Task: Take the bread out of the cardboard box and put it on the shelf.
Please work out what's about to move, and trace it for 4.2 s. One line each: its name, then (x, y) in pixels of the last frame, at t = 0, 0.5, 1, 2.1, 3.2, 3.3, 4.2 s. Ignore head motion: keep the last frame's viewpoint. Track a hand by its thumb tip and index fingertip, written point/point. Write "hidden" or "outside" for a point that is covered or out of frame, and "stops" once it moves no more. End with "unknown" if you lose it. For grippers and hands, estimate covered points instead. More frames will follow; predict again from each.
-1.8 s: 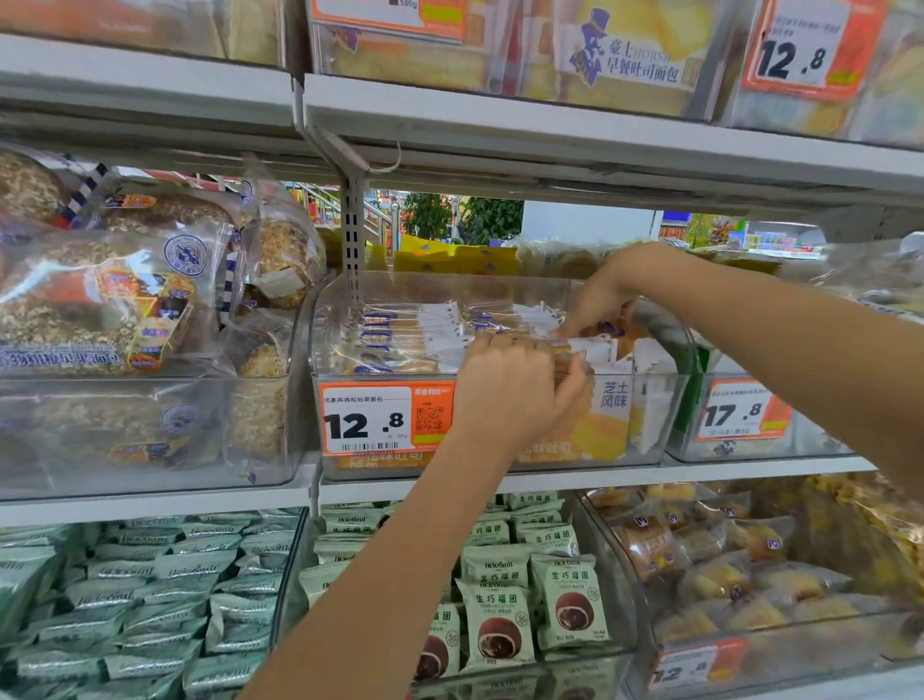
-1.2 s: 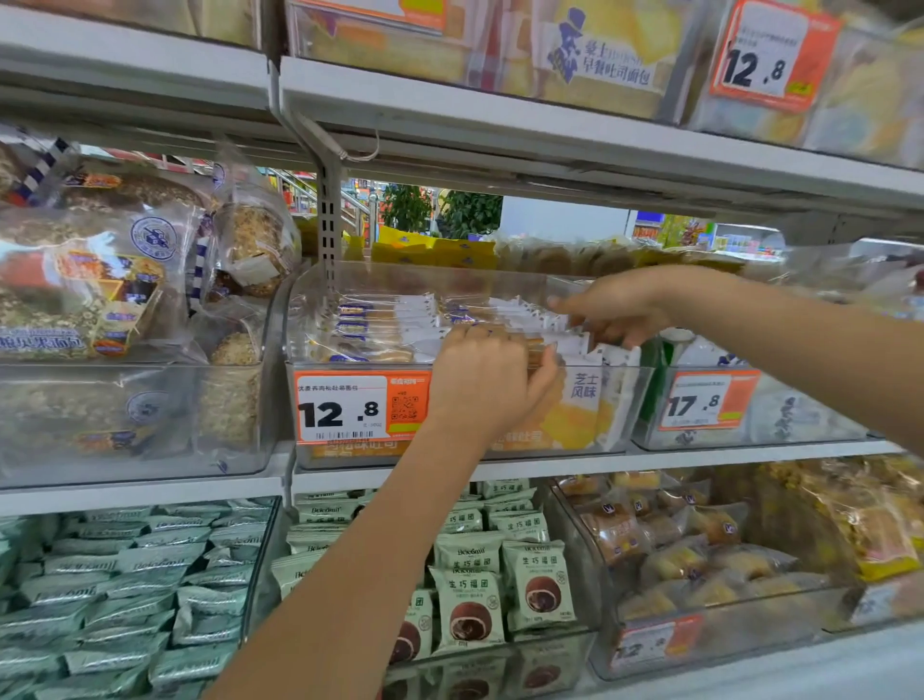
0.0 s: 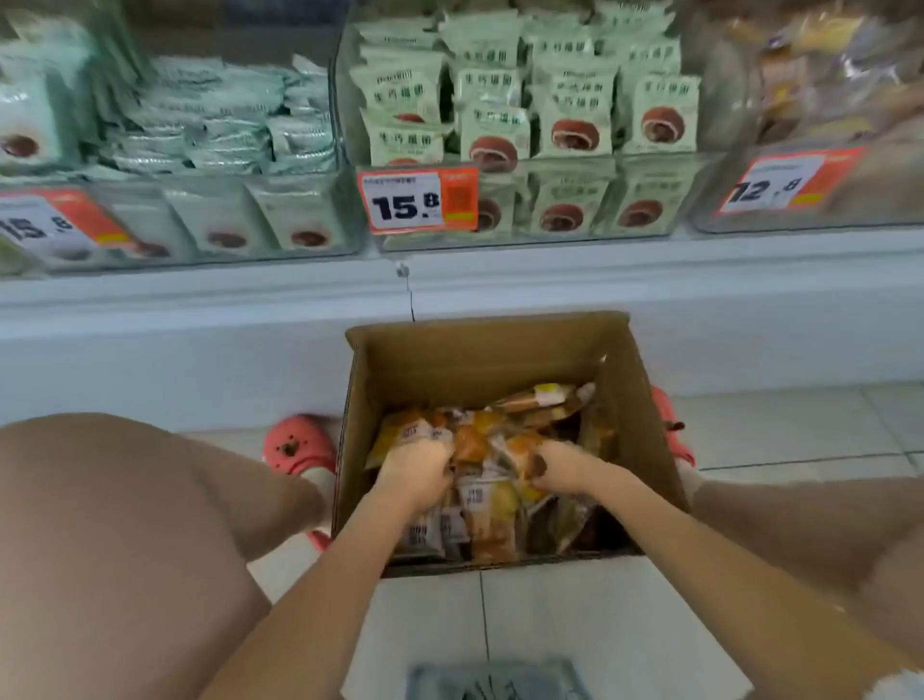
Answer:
orange cheese toast packet: hidden hidden (459, 486) (485, 413) hidden outside outside
left hand: (452, 457)/(454, 449) (408, 506)/(408, 491) (409, 508)/(407, 496) (465, 396)/(479, 389) outside outside outside
right hand: (523, 478)/(532, 478) (434, 495)/(445, 490) (436, 445)/(434, 467) (503, 439)/(506, 419) unknown

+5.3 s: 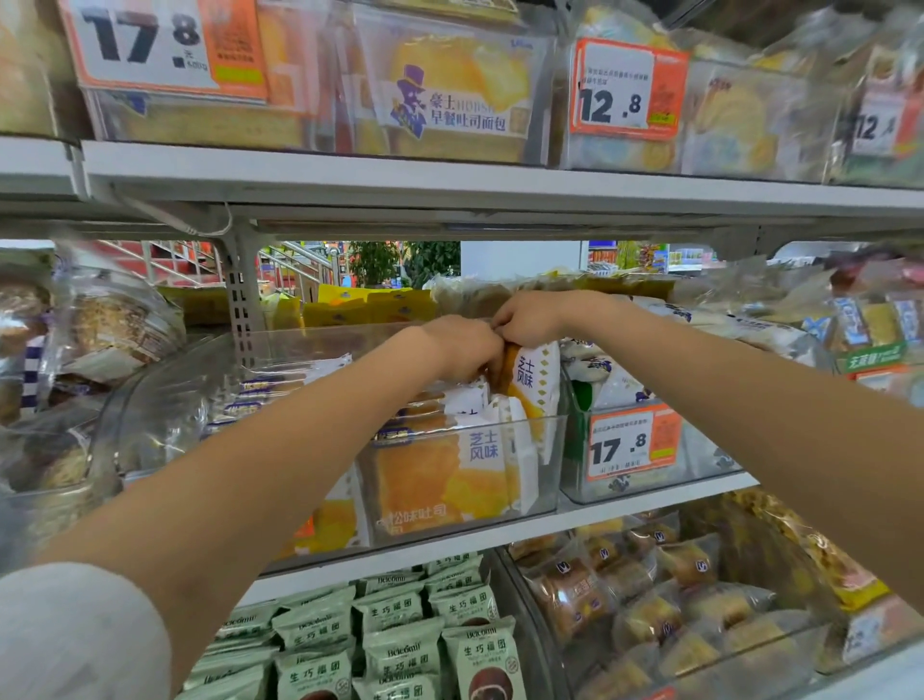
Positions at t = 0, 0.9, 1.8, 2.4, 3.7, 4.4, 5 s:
orange cheese toast packet: (528, 378) (530, 413) (540, 452) hidden hidden hidden hidden
left hand: (473, 366)/(501, 381) (467, 348)/(484, 355) (467, 363)/(483, 373) (478, 376)/(497, 380) outside outside outside
right hand: (501, 331)/(502, 348) (495, 355)/(491, 363) (489, 368)/(498, 359) (468, 395)/(499, 404) outside outside outside

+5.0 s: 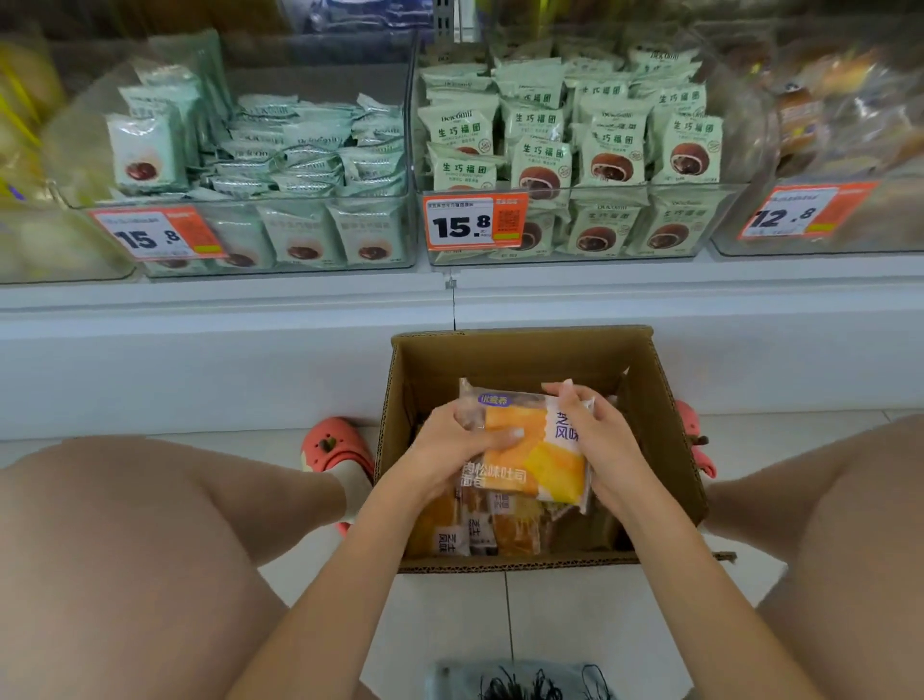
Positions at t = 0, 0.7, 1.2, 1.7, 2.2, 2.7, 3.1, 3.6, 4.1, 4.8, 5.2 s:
orange cheese toast packet: (527, 447) outside outside outside outside stops
orange cheese toast packet: (619, 449) (619, 449) (619, 449) (619, 449) (619, 449) (619, 449) (619, 449) (605, 462) (608, 448) (528, 448) (535, 432)
left hand: (521, 438)/(511, 421) outside outside outside outside (580, 234)/(585, 211) (484, 462)/(481, 442) (482, 481)/(481, 482) (499, 480)/(502, 483) (520, 435)/(512, 429) (523, 419)/(519, 424)
right hand: (555, 384)/(541, 389) outside outside outside outside (587, 268)/(574, 252) (558, 491)/(568, 483) (613, 430)/(613, 392) (613, 417)/(614, 433) (571, 405)/(573, 397) (587, 390)/(563, 411)

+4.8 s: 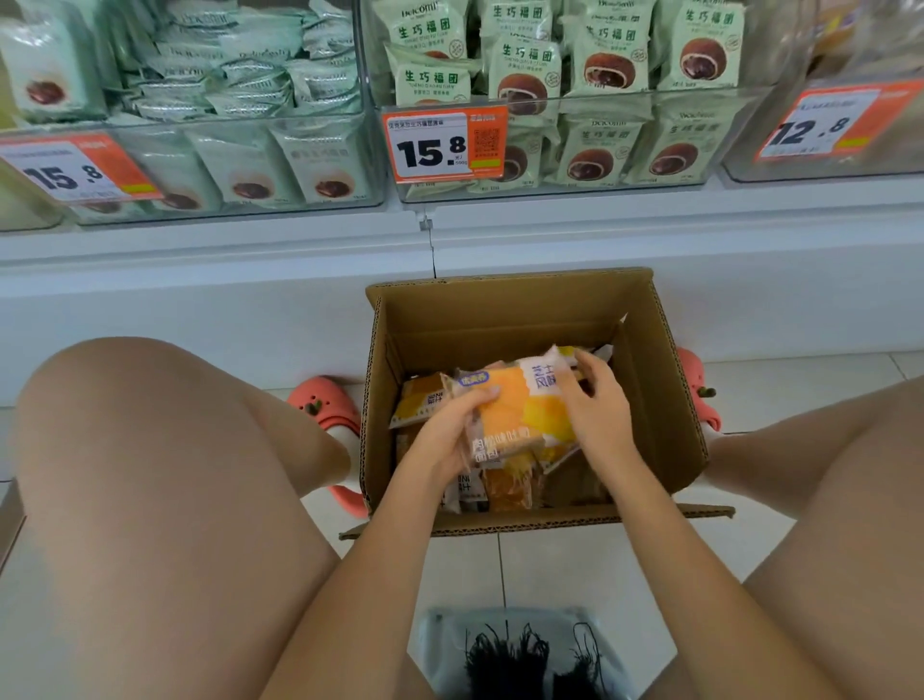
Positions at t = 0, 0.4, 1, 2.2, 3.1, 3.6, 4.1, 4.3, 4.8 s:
orange cheese toast packet: (513, 407) (519, 390) outside outside outside stops
orange cheese toast packet: (420, 400) (420, 400) (420, 400) (420, 400) (420, 400) (420, 400) (420, 400) (419, 394) (472, 367)
left hand: (505, 393)/(498, 387) (508, 376)/(506, 381) outside outside outside (499, 352)/(501, 337) (421, 456)/(426, 453) (425, 435)/(428, 428) (424, 402)/(428, 414)
right hand: (560, 360)/(563, 351) (576, 343)/(551, 366) outside outside unknown

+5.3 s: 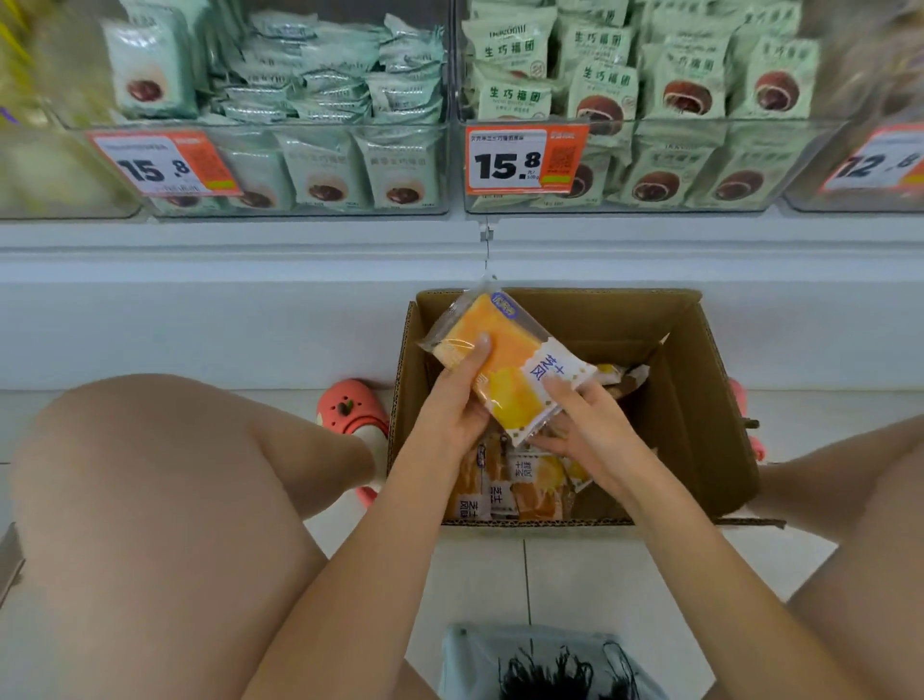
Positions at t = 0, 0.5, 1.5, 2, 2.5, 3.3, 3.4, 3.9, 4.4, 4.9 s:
orange cheese toast packet: (505, 361) outside outside outside outside outside stops
orange cheese toast packet: (468, 488) (468, 488) (468, 488) (468, 488) (468, 488) (468, 488) (468, 488) (468, 488) (455, 454) (445, 460)
left hand: (497, 342)/(504, 337) outside/(490, 3) outside outside outside outside (597, 90)/outside (490, 429)/(491, 415) (459, 487)/(440, 464) (454, 502)/(443, 481)
right hand: (539, 374)/(532, 366) outside outside outside outside outside outside (586, 417)/(589, 406) (458, 493)/(488, 450) (448, 485)/(468, 473)

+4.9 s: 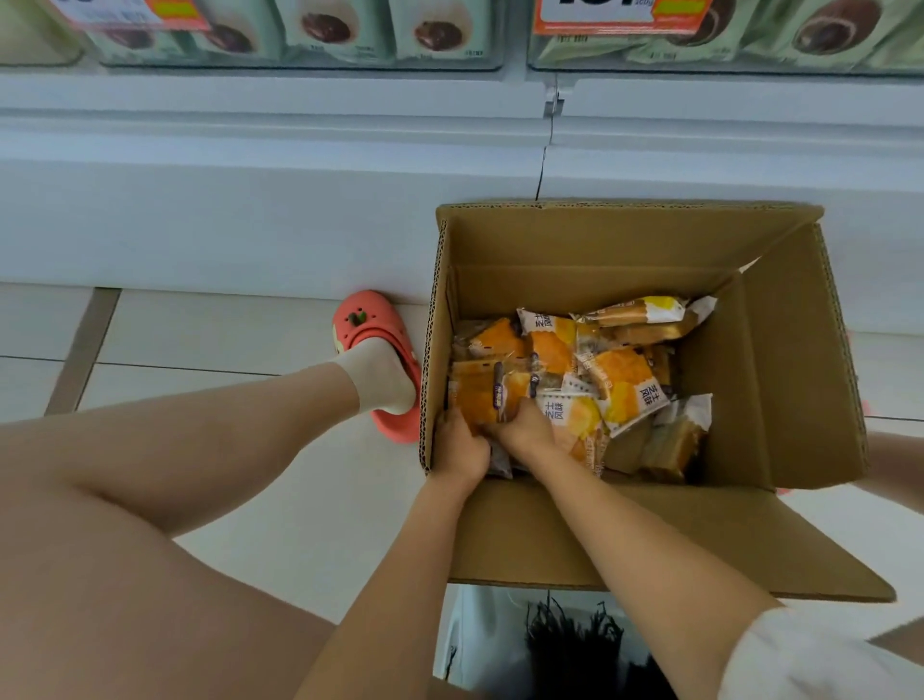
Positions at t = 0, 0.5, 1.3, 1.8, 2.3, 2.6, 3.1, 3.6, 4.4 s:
orange cheese toast packet: (475, 400) (477, 404) (550, 351) (817, 121) hidden hidden hidden hidden hidden
left hand: (480, 437)/(470, 413) (462, 431)/(457, 408) (522, 357)/(520, 338) (651, 139)/(650, 95) unknown
right hand: (475, 419)/(497, 406) (471, 435)/(472, 431) (611, 346)/(580, 341) (811, 123)/(826, 84) unknown

